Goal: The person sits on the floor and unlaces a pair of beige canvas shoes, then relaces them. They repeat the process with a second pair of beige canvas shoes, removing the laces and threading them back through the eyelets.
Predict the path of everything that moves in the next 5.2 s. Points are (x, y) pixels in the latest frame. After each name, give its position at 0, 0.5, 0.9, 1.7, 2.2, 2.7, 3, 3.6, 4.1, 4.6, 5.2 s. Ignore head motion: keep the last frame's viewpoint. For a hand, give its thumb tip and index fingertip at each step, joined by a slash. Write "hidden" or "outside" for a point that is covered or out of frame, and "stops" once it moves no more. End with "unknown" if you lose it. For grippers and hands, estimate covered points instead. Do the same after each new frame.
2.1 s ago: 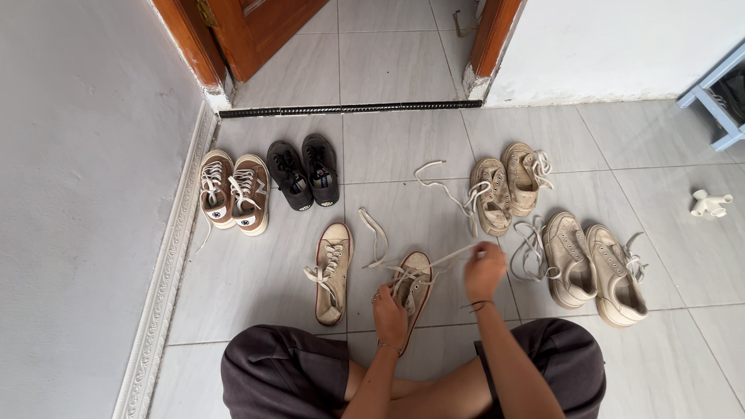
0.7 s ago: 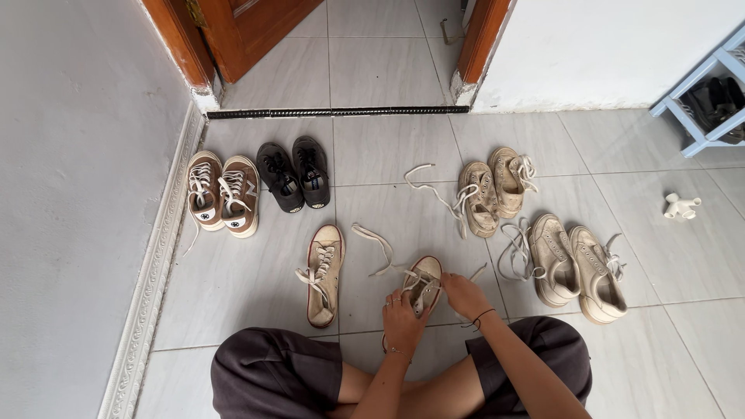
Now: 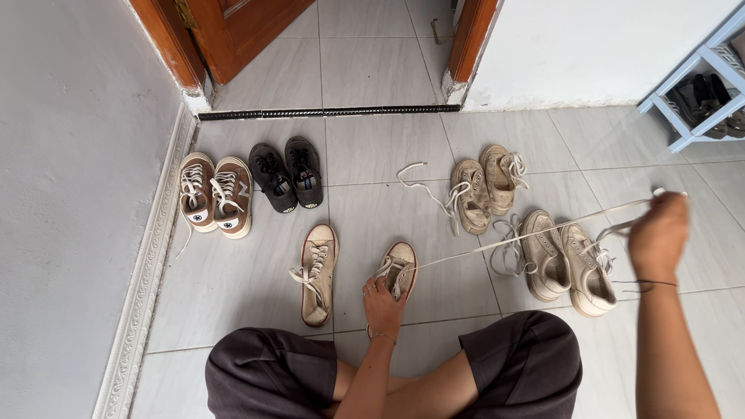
beige canvas shoe with red trim: (395, 285) (395, 284) (396, 281) (402, 267) (399, 259) (405, 249) (403, 246) (406, 251) (413, 237) (441, 224) (441, 229)
off-white shoelace: (530, 235) (431, 268) (437, 269) (426, 261) (435, 270) (435, 270) (435, 270) (435, 270) (434, 258) (458, 215) (470, 223)
worn beige sneaker: (470, 197) (470, 197) (470, 197) (470, 197) (466, 183) (472, 154) stops
worn beige sneaker: (498, 179) (498, 179) (498, 179) (498, 179) (498, 179) (504, 161) (509, 159) stops
loose white shoelace: (439, 198) (439, 198) (439, 198) (439, 198) (439, 198) (439, 198) (419, 177) (443, 154) (451, 152) stops
left hand: (404, 294)/(382, 278) (405, 294)/(383, 279) (405, 292)/(383, 279) (398, 273)/(391, 259) (396, 275)/(391, 259) (398, 264)/(394, 248) (397, 263)/(393, 247) (399, 265)/(395, 250) (410, 248)/(406, 236) (431, 237)/(424, 218) (328, 292)/(299, 278)
right hand: (662, 211)/(658, 205) (432, 239)/(436, 238) (419, 271)/(418, 271) (427, 261)/(431, 260) (440, 231)/(454, 203) (448, 176)/(456, 166) (420, 189)/(422, 172) (458, 161)/(460, 152) (438, 269)/(437, 260) (457, 237)/(463, 203) (479, 222)/(480, 215)

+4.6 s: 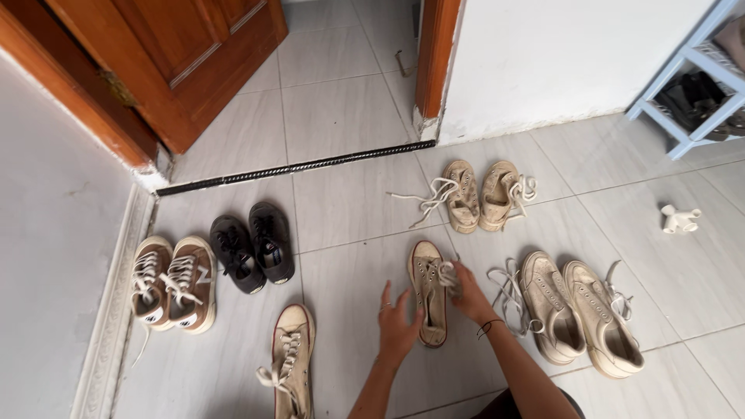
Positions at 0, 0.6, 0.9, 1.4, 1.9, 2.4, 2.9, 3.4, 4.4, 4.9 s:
off-white shoelace: (447, 276) (461, 294) (457, 317) stops
beige canvas shoe with red trim: (292, 367) (296, 362) (314, 363) (357, 375) (359, 384) (356, 401) (356, 401) (356, 401) (356, 401) (356, 392)
off-white shoelace: (279, 369) (289, 362) (309, 356) (353, 365) (366, 360) (361, 360) (372, 341) (357, 348) (365, 361) (362, 351)
left hand: (419, 312)/(408, 289) (307, 397)/(273, 382) (325, 401)/(295, 391) outside/(310, 396) (348, 411)/(333, 395) (362, 406)/(351, 391) (360, 394)/(357, 385) (329, 348)/(330, 345) (314, 386)/(298, 374) (354, 391)/(351, 379)
right hand: (451, 299)/(451, 260) (472, 283)/(472, 273) (414, 341)/(413, 333) outside/(363, 389) (377, 394)/(379, 378) (362, 381)/(363, 376) (380, 313)/(378, 309) (358, 399)/(360, 383) (374, 355)/(375, 342) (370, 418)/(383, 383)

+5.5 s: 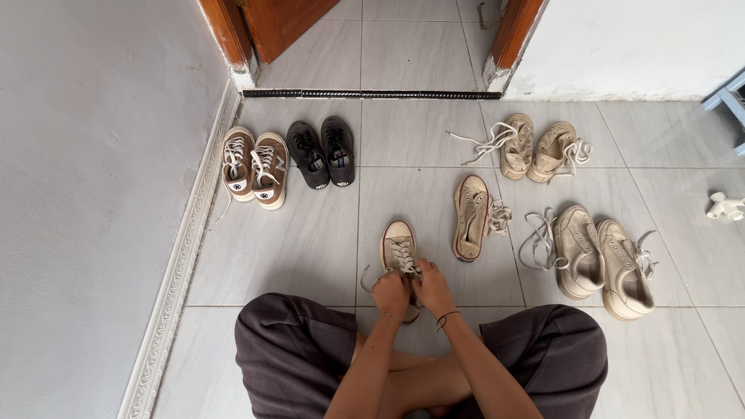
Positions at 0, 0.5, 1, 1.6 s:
left hand: (405, 276)/(399, 283) (388, 277)/(383, 281) (403, 279)/(399, 272) (379, 248)/(381, 255)
right hand: (417, 279)/(419, 264) (417, 284)/(415, 268) (396, 263)/(400, 263) (412, 275)/(415, 277)

